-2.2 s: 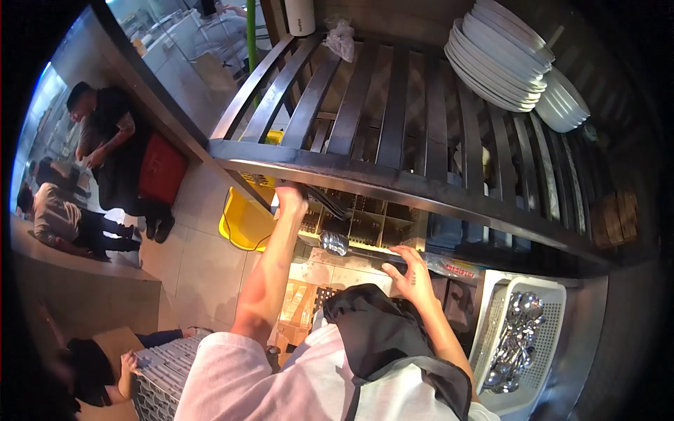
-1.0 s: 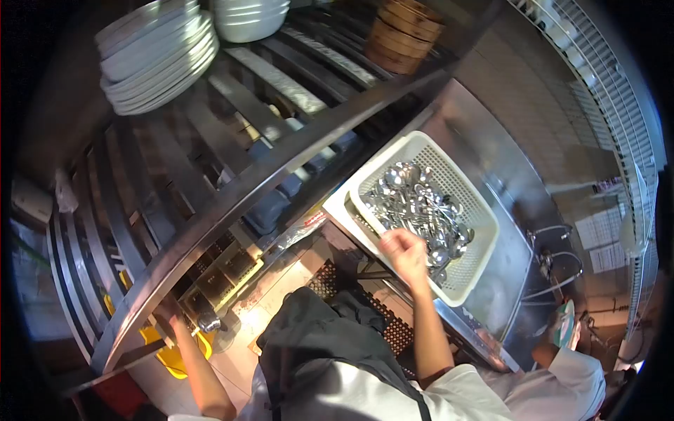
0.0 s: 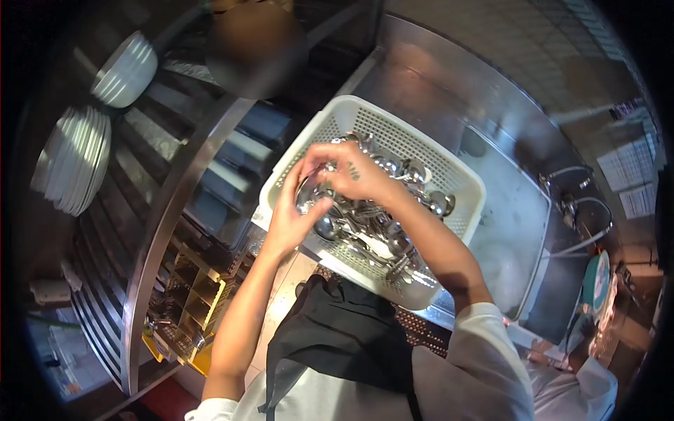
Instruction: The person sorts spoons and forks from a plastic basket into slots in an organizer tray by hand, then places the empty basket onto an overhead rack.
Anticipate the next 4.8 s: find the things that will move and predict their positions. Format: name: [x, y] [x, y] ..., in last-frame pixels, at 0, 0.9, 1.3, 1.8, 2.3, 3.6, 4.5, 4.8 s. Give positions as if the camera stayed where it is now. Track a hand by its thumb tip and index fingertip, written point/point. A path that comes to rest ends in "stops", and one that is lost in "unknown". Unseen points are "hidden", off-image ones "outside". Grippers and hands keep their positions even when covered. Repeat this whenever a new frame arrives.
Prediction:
bunch of large steel serving spoons: [319, 200] [311, 208] [304, 201] [311, 224] [352, 238] [467, 298] [481, 261] [481, 254]
left hand: [329, 195]/[308, 158] [258, 169]/[313, 168] [275, 185]/[307, 179] [312, 197]/[319, 191] [349, 212]/[341, 194] [486, 264]/[486, 261] [486, 251]/[487, 252] [492, 248]/[492, 245]
right hand: [325, 173]/[314, 169] [391, 218]/[397, 209] [307, 205]/[306, 190] [324, 231]/[334, 212] [354, 242]/[348, 250] [465, 300]/[459, 297] [482, 265]/[477, 267] [478, 258]/[475, 258]

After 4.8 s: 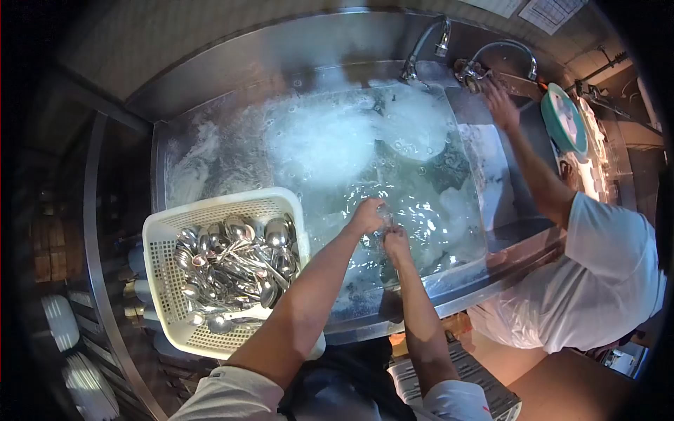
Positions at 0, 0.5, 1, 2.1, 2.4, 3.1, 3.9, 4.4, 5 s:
bunch of large steel serving spoons: [385, 223] [384, 223] [188, 305] [165, 368] [173, 392] [160, 375] [169, 359] [171, 371] [158, 342]
left hand: [388, 213]/[389, 206] [389, 198]/[386, 201] [174, 302]/[166, 285] [142, 364]/[144, 357] [153, 393]/[153, 387] [138, 372]/[140, 356] [138, 348]/[147, 335] [143, 364]/[149, 348] [123, 330]/[135, 311]
right hand: [388, 225]/[386, 227] [389, 214]/[383, 223] [188, 295]/[203, 292] [194, 262]/[191, 239] [182, 259]/[173, 246] [139, 296]/[133, 297] [153, 269]/[153, 264] [185, 258]/[184, 255] [122, 293]/[109, 296]

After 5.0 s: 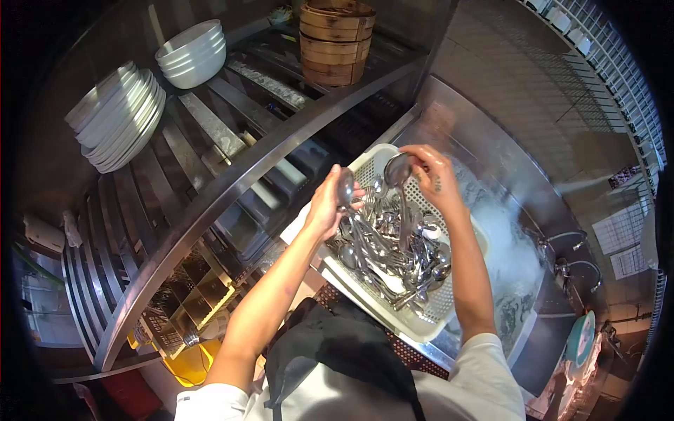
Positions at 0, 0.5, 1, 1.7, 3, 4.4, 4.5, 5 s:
bunch of large steel serving spoons: [351, 210] [364, 225] [325, 251] [152, 366] [172, 351] stops
bunch of steel table spoons: hidden hidden hidden hidden [403, 230] [343, 216] [333, 226] [325, 205]
left hand: [336, 161]/[354, 169] [356, 185]/[375, 200] [313, 209]/[318, 196] [141, 371]/[131, 371] [152, 354]/[137, 348] [343, 185]/[352, 185] [327, 189]/[335, 188] [327, 166]/[333, 182]
right hand: [419, 162]/[409, 146] [411, 166]/[408, 157] [312, 234]/[324, 197] [207, 335]/[199, 324] [396, 222]/[400, 220] [384, 170]/[383, 164] [365, 178]/[370, 174] [395, 172]/[389, 168]

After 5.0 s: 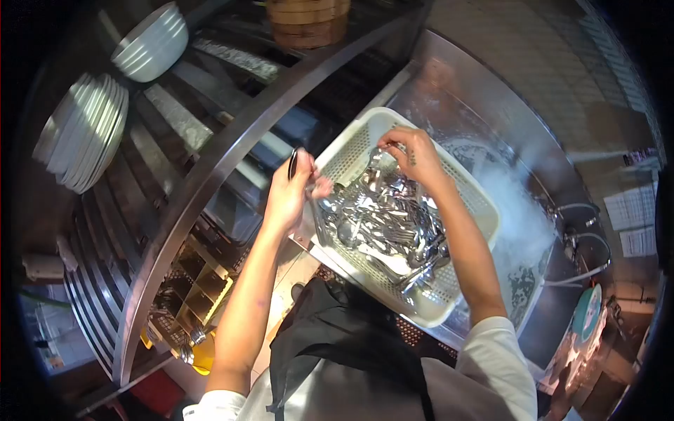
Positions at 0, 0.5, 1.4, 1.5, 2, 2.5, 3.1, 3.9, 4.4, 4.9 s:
bunch of steel table spoons: [310, 195] [356, 192] [372, 194] [364, 196] [361, 213] [357, 218] [362, 190] [347, 196] [336, 213] [339, 193]
left hand: [306, 148]/[317, 164] [374, 156]/[369, 164] [388, 157]/[377, 146] [371, 147]/[372, 148] [348, 155]/[368, 173] [345, 167]/[354, 172] [352, 139]/[350, 141] [333, 152]/[334, 151] [333, 172]/[328, 174] [340, 153]/[331, 150]
right hand: [392, 144]/[385, 139] [415, 183]/[420, 175] [422, 192]/[421, 188] [419, 186]/[419, 182] [412, 163]/[419, 164] [388, 159]/[396, 161] [369, 139]/[368, 153] [349, 159]/[341, 163] [385, 161]/[398, 156] [347, 146]/[338, 158]

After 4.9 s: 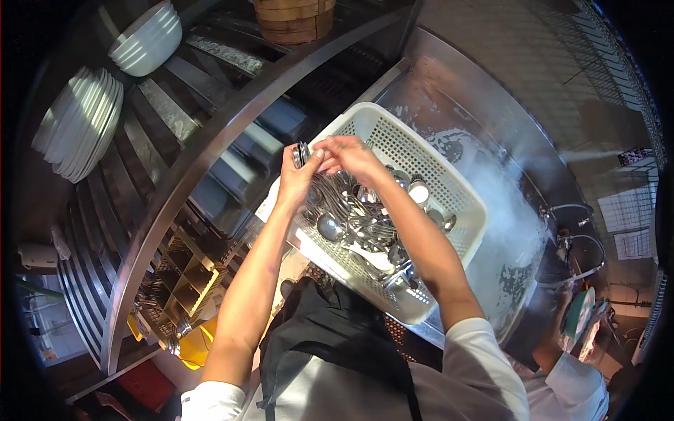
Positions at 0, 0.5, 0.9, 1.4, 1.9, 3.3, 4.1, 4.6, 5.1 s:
bunch of steel table spoons: [320, 185] [295, 201] [322, 185] [315, 205] [276, 236] [309, 227] [334, 212] [317, 202] [344, 192]
left hand: [320, 145]/[314, 143] [279, 158]/[284, 165] [325, 133]/[330, 140] [308, 164]/[320, 157] [246, 195]/[261, 196] [294, 183]/[300, 184] [338, 175]/[337, 172] [316, 162]/[318, 159] [341, 141]/[350, 141]
right hand: [328, 138]/[319, 151] [350, 166]/[349, 162] [415, 134]/[399, 116] [299, 159]/[299, 147] [310, 169]/[314, 167] [390, 181]/[389, 170] [366, 161]/[373, 158] [395, 174]/[387, 166] [359, 140]/[340, 131]

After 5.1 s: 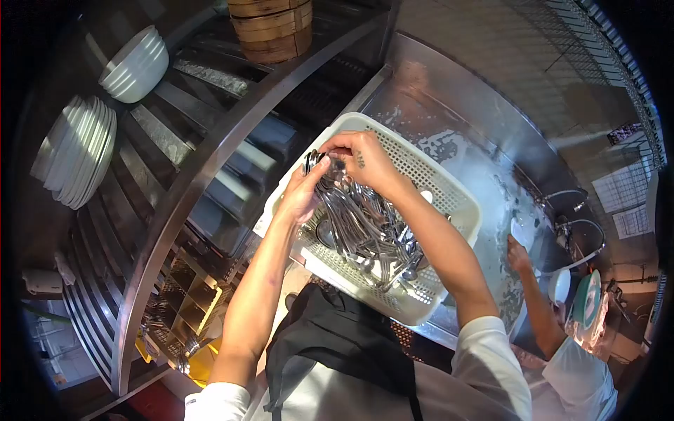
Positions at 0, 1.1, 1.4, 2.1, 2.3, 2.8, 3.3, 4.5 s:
bunch of steel table spoons: [335, 202] [316, 234] [300, 243] [315, 228] [313, 228] [323, 238] [308, 247] [191, 361]
left hand: [327, 154]/[336, 152] [308, 202]/[312, 190] [288, 213]/[293, 200] [307, 197]/[313, 184] [300, 199]/[303, 184] [312, 201]/[322, 198] [291, 206]/[302, 200] [174, 359]/[166, 349]
right hand: [345, 150]/[326, 144] [358, 168]/[354, 163] [368, 182]/[370, 173] [408, 160]/[414, 153] [407, 171]/[412, 166] [340, 159]/[342, 159] [379, 164]/[371, 156] [212, 361]/[209, 354]

